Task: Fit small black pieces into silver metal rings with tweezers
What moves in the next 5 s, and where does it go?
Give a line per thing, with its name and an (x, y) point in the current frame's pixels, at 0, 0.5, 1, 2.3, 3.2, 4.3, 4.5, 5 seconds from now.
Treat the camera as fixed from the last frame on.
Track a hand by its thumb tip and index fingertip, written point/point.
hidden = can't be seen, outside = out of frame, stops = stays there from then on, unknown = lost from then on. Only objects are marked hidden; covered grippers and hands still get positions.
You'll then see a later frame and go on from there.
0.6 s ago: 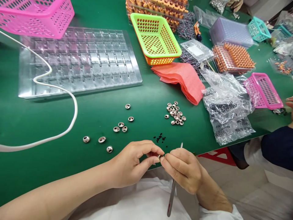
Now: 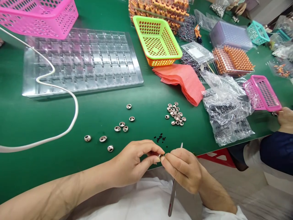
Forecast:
metal tweezers: (175, 182) (175, 181) (177, 179) (183, 174) (176, 174) (166, 161) (167, 157) (179, 143)
silver metal ring: (161, 156) (161, 156) (161, 156) (161, 153) (160, 156) (157, 148) (157, 145) (154, 137)
left hand: (157, 156)/(164, 158) (157, 156)/(164, 158) (161, 157)/(164, 158) (162, 154)/(163, 154) (158, 156)/(163, 160) (155, 147)/(160, 150) (153, 144)/(159, 146) (152, 137)/(155, 138)
right hand: (172, 170)/(161, 163) (172, 170)/(160, 164) (171, 165)/(163, 160) (169, 158)/(165, 158) (165, 160)/(160, 161) (161, 149)/(158, 152) (163, 146)/(160, 150) (172, 137)/(173, 141)

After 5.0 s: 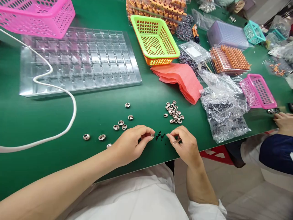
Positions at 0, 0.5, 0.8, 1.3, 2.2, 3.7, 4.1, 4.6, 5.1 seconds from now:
metal tweezers: (178, 141) (197, 143) (197, 144) (183, 144) (185, 144) (186, 152) (184, 152) (183, 153) (183, 158)
silver metal ring: (152, 135) (153, 136) (153, 136) (153, 136) (153, 136) (156, 141) stops
left hand: (151, 135)/(154, 136) (151, 136)/(154, 136) (151, 136)/(154, 137) (150, 136)/(154, 137) (151, 136)/(155, 137) (153, 140)/(158, 141) stops
right hand: (170, 135)/(171, 138) (196, 138)/(183, 140) (188, 139)/(181, 139) (173, 143)/(170, 139) (173, 141)/(171, 139) (172, 148)/(171, 146) (170, 150)/(168, 146) (169, 151)/(169, 147) (169, 154)/(167, 149)

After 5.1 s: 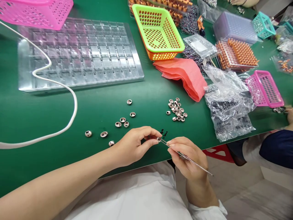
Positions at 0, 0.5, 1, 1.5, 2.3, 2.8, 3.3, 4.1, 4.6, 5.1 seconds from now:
metal tweezers: (187, 157) (187, 157) (187, 158) (187, 158) (185, 167) (188, 169) (189, 169) (175, 165) (173, 172) (172, 168)
silver metal ring: (159, 139) (159, 139) (159, 140) (159, 141) (158, 141) (160, 143) (160, 143) (161, 149) stops
left hand: (157, 139)/(161, 140) (158, 140)/(162, 140) (157, 139)/(161, 140) (157, 140)/(162, 141) (156, 141)/(161, 142) (157, 143)/(162, 145) (157, 143)/(162, 144) (160, 148)/(163, 150) (159, 152)/(164, 157) (158, 151)/(163, 154)
right hand: (172, 152)/(171, 148) (172, 152)/(172, 148) (171, 152)/(172, 148) (171, 152)/(170, 149) (171, 156)/(169, 155) (173, 157)/(170, 158) (174, 157)/(171, 156) (167, 156)/(161, 154) (172, 165)/(160, 161) (167, 158)/(159, 158)

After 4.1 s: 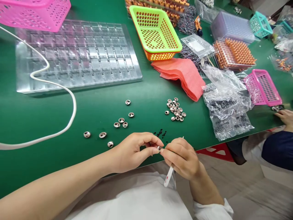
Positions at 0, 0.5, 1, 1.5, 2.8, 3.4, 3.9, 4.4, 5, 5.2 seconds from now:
metal tweezers: (174, 164) (171, 171) (171, 167) (180, 169) (172, 171) (186, 158) (197, 138) (204, 139) (186, 142) (185, 144)
silver metal ring: (159, 149) (160, 152) (160, 151) (161, 150) (161, 152) (129, 127) hidden hidden (129, 124) (129, 124)
silver metal ring: (167, 112) (167, 112) (167, 112) (167, 112) (167, 112) (167, 112) (167, 112) (161, 120) (152, 135) (153, 135)
left hand: (159, 148)/(162, 150) (158, 152)/(163, 157) (157, 150)/(162, 154) (160, 151)/(163, 153) (158, 150)/(163, 154) (129, 128)/(131, 129) (165, 115)/(165, 112) (158, 122)/(159, 122) (150, 134)/(154, 136) (151, 134)/(154, 137)
right hand: (166, 155)/(160, 154) (170, 164)/(159, 160) (166, 157)/(158, 157) (168, 155)/(165, 155) (169, 163)/(159, 159) (174, 145)/(176, 146) (191, 138)/(188, 135) (207, 140)/(194, 134) (177, 141)/(177, 137) (175, 142)/(175, 139)

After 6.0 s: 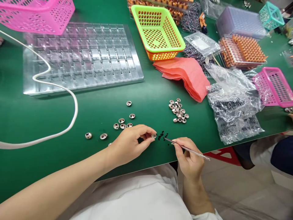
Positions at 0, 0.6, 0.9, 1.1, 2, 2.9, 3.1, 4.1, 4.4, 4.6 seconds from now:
metal tweezers: (187, 149) (187, 154) (183, 153) (182, 152) (179, 157) (172, 165) (171, 165) (170, 169) (176, 168) (198, 157)
silver metal ring: (154, 136) (156, 139) (155, 139) (155, 139) (155, 139) (158, 149) (159, 150) stops
left hand: (153, 137)/(155, 136) (154, 140)/(158, 140) (154, 140)/(158, 140) (154, 140)/(158, 140) (153, 140)/(157, 140) (156, 148)/(162, 149) (156, 149)/(161, 150) (156, 150)/(162, 153) (156, 148)/(162, 151) (158, 151)/(163, 151)
right hand: (176, 146)/(175, 143) (173, 151)/(174, 147) (170, 149)/(169, 145) (169, 149)/(169, 145) (168, 151)/(166, 148) (165, 154)/(158, 151) (166, 157)/(158, 153) (165, 158)/(155, 158) (164, 153)/(159, 154) (178, 147)/(179, 148)

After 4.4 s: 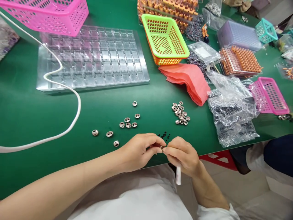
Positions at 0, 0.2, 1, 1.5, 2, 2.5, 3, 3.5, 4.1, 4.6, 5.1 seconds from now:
metal tweezers: (179, 166) (200, 156) (212, 155) (211, 150) (211, 148) (195, 144) (192, 148) (194, 145) (191, 148) (188, 147) (190, 142)
silver metal ring: (163, 148) (164, 149) (132, 120) stops
silver metal ring: (178, 122) (178, 122) (178, 122) (177, 122) (172, 124) (156, 135) stops
left hand: (159, 147)/(165, 150) (162, 150)/(166, 150) (135, 123)/(129, 122) (175, 126)/(174, 121) (171, 126)/(171, 125) (157, 137)/(158, 134) (158, 138)/(157, 136) stops
right hand: (167, 153)/(162, 153) (181, 147)/(182, 147) (197, 144)/(196, 144) (200, 140)/(196, 141) (214, 146)/(200, 141) (188, 142)/(185, 140) (181, 145)/(181, 141) (183, 144)/(184, 139) (182, 146)/(177, 143) (181, 145)/(174, 145) (181, 141)/(176, 140)

